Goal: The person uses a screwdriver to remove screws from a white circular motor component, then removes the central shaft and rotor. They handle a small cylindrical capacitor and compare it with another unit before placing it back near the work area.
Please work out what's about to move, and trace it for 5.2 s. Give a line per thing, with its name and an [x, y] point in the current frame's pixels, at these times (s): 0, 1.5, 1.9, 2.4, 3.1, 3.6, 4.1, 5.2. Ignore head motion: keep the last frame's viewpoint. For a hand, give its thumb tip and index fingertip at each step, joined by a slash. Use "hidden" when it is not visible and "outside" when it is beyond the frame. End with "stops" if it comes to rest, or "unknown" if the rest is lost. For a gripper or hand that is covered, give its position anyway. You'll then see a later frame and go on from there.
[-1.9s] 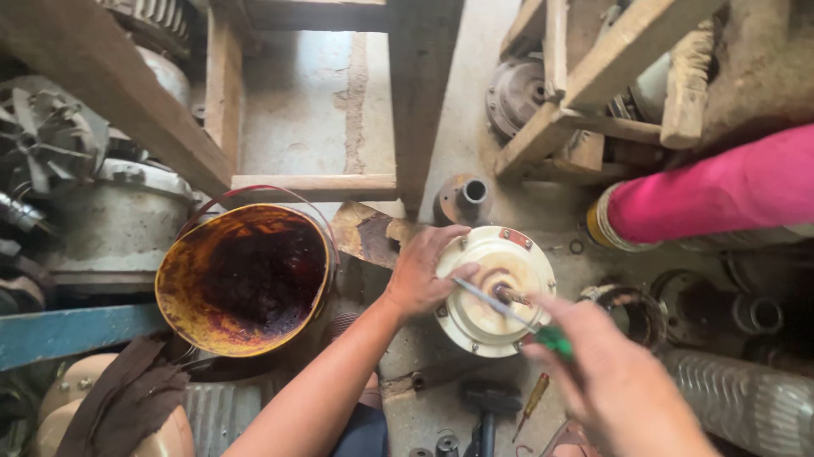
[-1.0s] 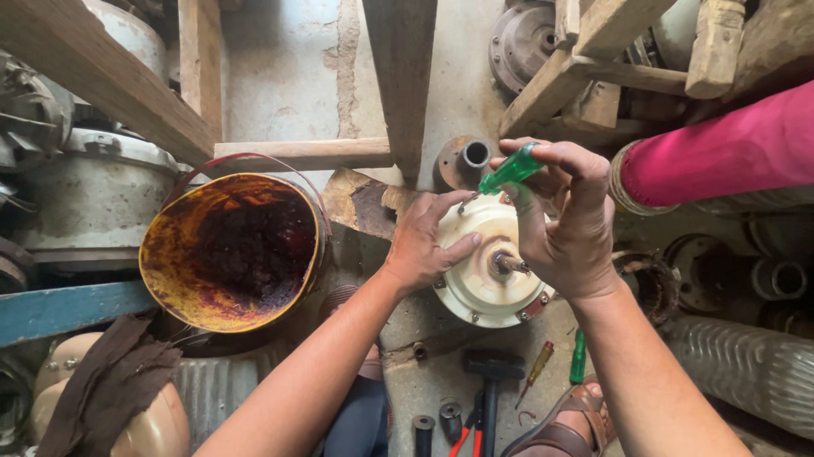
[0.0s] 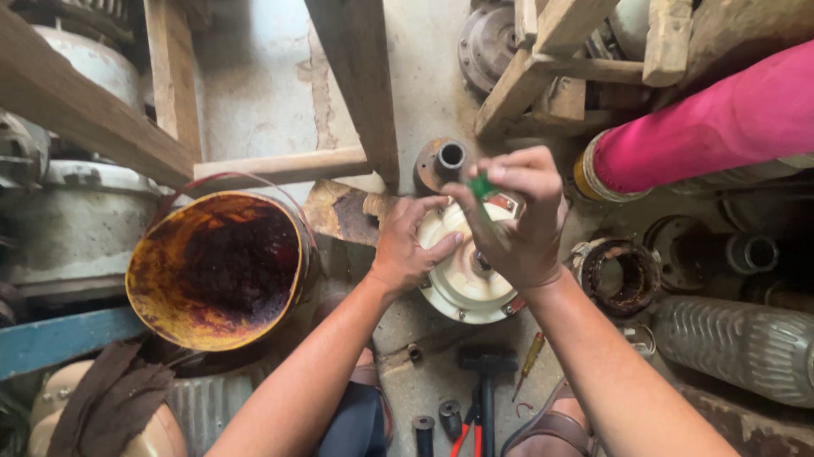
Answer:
white circular motor housing with shaft: [473, 258] [459, 212] [485, 219] [493, 221] [494, 221] [496, 226] [495, 223] [489, 227]
large green-handled screwdriver: [478, 188] [545, 295] [540, 317] [548, 334] [555, 332] [569, 318] [545, 336] [558, 338]
left hand: [457, 237]/[443, 200] [461, 257]/[422, 195] [511, 247]/[474, 189] [518, 250]/[484, 203] [518, 246]/[491, 202] [500, 254]/[486, 200] [508, 231]/[496, 201] [499, 262]/[487, 198]
right hand: [457, 185]/[494, 161] [560, 335]/[562, 293] [559, 343]/[523, 314] [567, 346]/[547, 321] [586, 339]/[548, 324] [572, 350]/[580, 313] [548, 337]/[551, 299] [558, 351]/[545, 340]

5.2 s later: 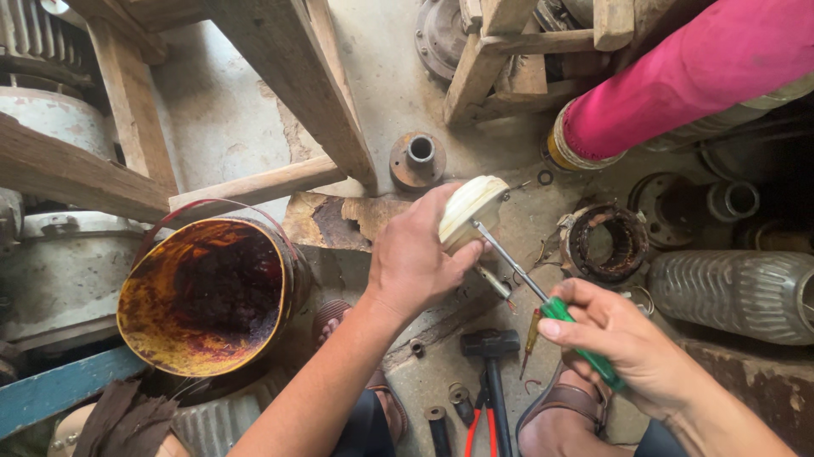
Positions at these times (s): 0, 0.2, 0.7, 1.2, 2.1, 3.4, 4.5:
white circular motor housing with shaft: [469, 212] [480, 216] [489, 222] [486, 220] [486, 222] [493, 227] [497, 229]
large green-handled screwdriver: [553, 308] [560, 314] [564, 314] [560, 318] [561, 322] [562, 329] [560, 334]
left hand: [483, 244]/[464, 184] [488, 250]/[472, 191] [501, 259]/[477, 196] [494, 249]/[478, 195] [491, 258]/[475, 200] [497, 262]/[484, 202] [498, 267]/[484, 203]
right hand: [554, 321]/[542, 311] [575, 299]/[546, 328] [574, 315]/[568, 342] [563, 321]/[559, 325] [563, 324]/[557, 329] [588, 308]/[549, 337] [585, 310]/[551, 345]

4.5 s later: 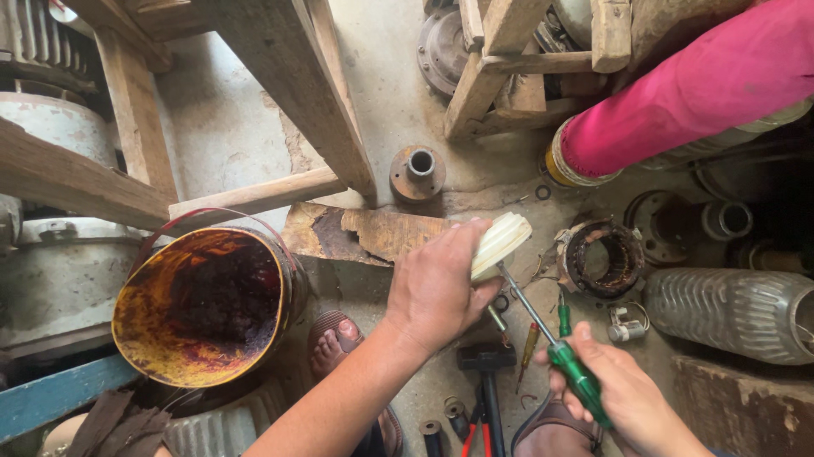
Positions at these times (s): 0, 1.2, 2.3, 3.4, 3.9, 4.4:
white circular motor housing with shaft: [497, 246] [493, 236] [486, 232] [498, 236] [476, 242] [487, 232]
large green-handled screwdriver: [558, 352] [564, 342] [559, 333] [561, 329] [567, 330] [573, 334]
left hand: [498, 284]/[485, 220] [504, 272]/[482, 216] [500, 260]/[479, 213] [502, 269]/[487, 215] [477, 298]/[450, 192] [453, 271]/[463, 219]
right hand: [584, 328]/[549, 363] [561, 360]/[578, 333] [562, 350]/[559, 339] [565, 359]/[568, 320] [588, 347]/[564, 314] [599, 354]/[576, 317]

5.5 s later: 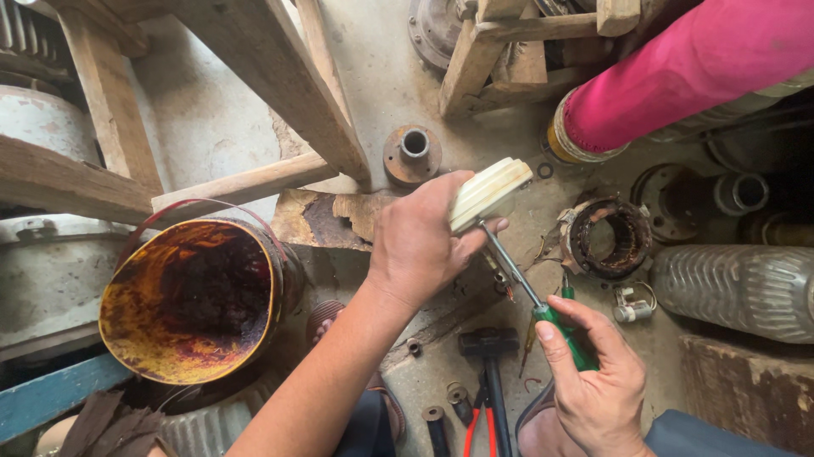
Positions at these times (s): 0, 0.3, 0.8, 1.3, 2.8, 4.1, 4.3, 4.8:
left hand: [505, 223]/[477, 181] [506, 225]/[473, 178] [511, 231]/[481, 176] [515, 242]/[475, 186] [509, 238]/[475, 185] [506, 238]/[475, 185] [506, 238]/[474, 186] [510, 230]/[471, 186]
right hand: [544, 329]/[557, 302] [560, 318]/[528, 301] [578, 298]/[534, 322] [564, 298]/[531, 338] [546, 309]/[534, 323] [554, 311]/[538, 319] [572, 305]/[543, 323] [554, 335]/[566, 313]

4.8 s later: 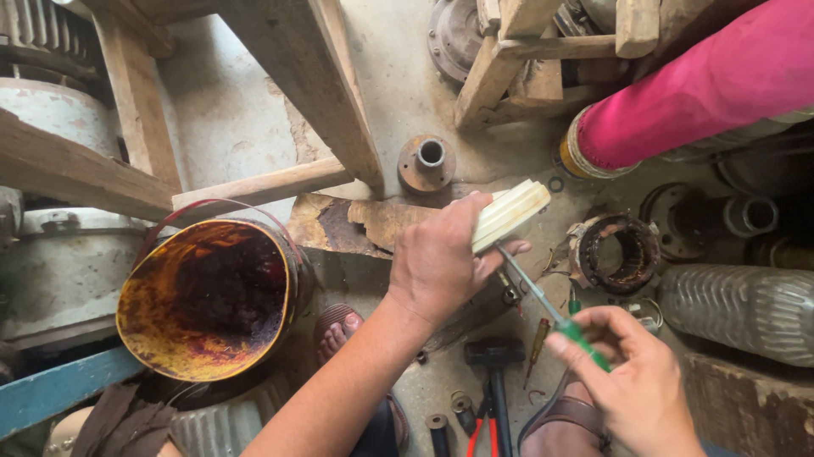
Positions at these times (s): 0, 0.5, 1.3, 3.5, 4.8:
white circular motor housing with shaft: [507, 216] [508, 214] [504, 214] [447, 219] [485, 229]
large green-handled screwdriver: [565, 326] [553, 330] [546, 307] [529, 290] [513, 283]
left hand: [526, 243]/[490, 198] [526, 245]/[492, 200] [525, 244]/[492, 195] [458, 222]/[447, 198] [470, 272]/[471, 206]
right hand: [565, 349]/[577, 327] [566, 331]/[542, 345] [551, 341]/[541, 301] outside [506, 299]/[526, 286]

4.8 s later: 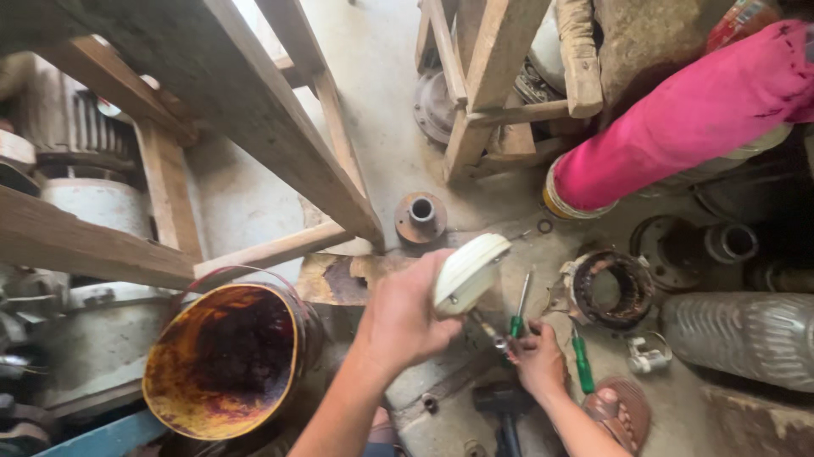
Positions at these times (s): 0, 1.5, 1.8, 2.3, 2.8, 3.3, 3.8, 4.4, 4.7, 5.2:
white circular motor housing with shaft: [468, 274] [480, 263] [493, 271] stops
large green-handled screwdriver: [516, 322] [552, 373] [567, 379] [569, 383] [573, 388] [577, 383] stops
left hand: [458, 314]/[453, 254] [505, 294]/[470, 244] [514, 305]/[478, 255] [516, 305]/[481, 256] [517, 308]/[482, 254] [524, 311]/[482, 262] [522, 311]/[481, 259] [520, 305]/[480, 260] [517, 304]/[481, 261] [504, 315]/[477, 256]
right hand: [512, 339]/[532, 325] [573, 367]/[558, 357] [585, 365]/[567, 395] [581, 377]/[562, 389] [592, 365]/[575, 401] [594, 371]/[578, 388] [592, 375]/[580, 389] [596, 369]/[577, 389] [597, 375]/[580, 387] [591, 376]/[575, 391]

